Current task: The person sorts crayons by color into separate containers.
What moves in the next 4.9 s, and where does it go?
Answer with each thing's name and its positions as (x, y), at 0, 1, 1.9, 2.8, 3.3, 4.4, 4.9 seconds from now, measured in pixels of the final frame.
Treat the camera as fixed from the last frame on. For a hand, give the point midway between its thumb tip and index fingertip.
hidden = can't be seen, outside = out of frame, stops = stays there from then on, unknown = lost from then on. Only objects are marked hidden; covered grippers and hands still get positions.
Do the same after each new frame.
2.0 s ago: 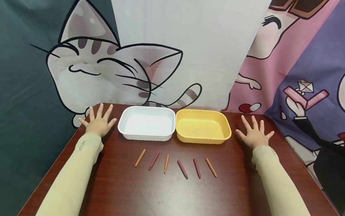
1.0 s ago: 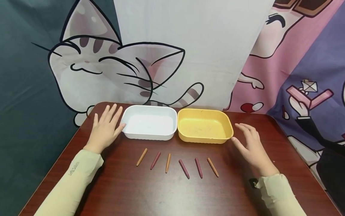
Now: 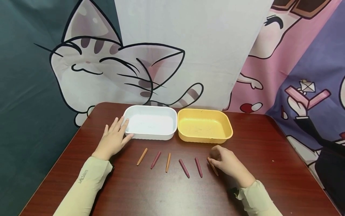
orange crayon: (213, 167) (211, 161) (212, 152) (215, 125) (214, 123) hidden hidden
right hand: (210, 157) (210, 161) (212, 146) (215, 119) (214, 117) (215, 127) (215, 122)

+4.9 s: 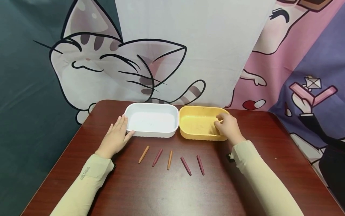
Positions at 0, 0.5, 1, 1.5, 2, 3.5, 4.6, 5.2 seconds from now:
maroon crayon: (201, 165) (201, 165) (201, 165) (201, 165) (200, 164) (196, 154) (179, 128) (169, 120)
right hand: (217, 119) (216, 129) (205, 145) (200, 155) (199, 161) (194, 148) (178, 121) (167, 114)

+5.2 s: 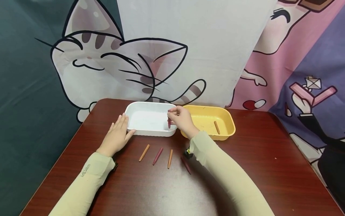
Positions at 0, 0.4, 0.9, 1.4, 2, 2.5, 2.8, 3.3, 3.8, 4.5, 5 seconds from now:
maroon crayon: (169, 119) (165, 121) (158, 126) stops
maroon crayon: (186, 165) (186, 165) (186, 165) (186, 165) (186, 165) (186, 165) (186, 165) (182, 159) (183, 159) (184, 156) (180, 151)
right hand: (168, 113) (163, 116) (164, 117) (166, 119) (174, 132) (179, 150) (181, 157) (183, 162) (184, 162) (183, 154) (178, 146)

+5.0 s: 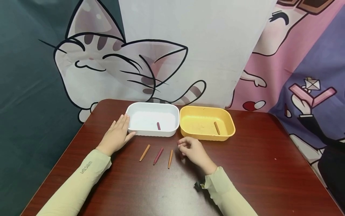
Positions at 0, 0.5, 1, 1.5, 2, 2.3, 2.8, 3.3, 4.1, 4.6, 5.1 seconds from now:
maroon crayon: (181, 151) (171, 135) (167, 122) (163, 121) (164, 122) stops
right hand: (178, 146) (169, 132) (164, 118) (161, 117) (164, 117) (164, 116) (167, 118) (167, 132) (171, 153) (170, 156) (171, 152)

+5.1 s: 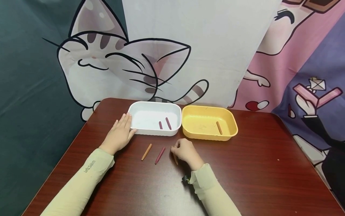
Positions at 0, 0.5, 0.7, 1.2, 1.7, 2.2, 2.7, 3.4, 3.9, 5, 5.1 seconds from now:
orange crayon: (175, 156) (172, 147) (172, 144) (175, 138) (188, 125) (201, 119) (209, 120) (209, 124) (209, 127) stops
right hand: (173, 152) (171, 142) (171, 138) (174, 131) (188, 119) (202, 113) (209, 115) (212, 123) (214, 122) (190, 127) (186, 131)

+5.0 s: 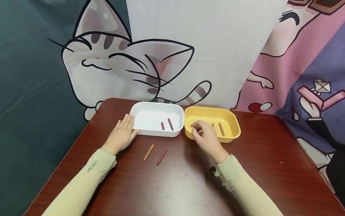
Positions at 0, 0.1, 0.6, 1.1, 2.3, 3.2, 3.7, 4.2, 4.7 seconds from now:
maroon crayon: (162, 156) (162, 156) (162, 156) (161, 157) (162, 149) (163, 132) (163, 120) (162, 119) (157, 123)
right hand: (192, 128) (188, 132) (171, 149) (166, 152) (162, 145) (162, 127) (163, 116) (161, 115) (158, 118)

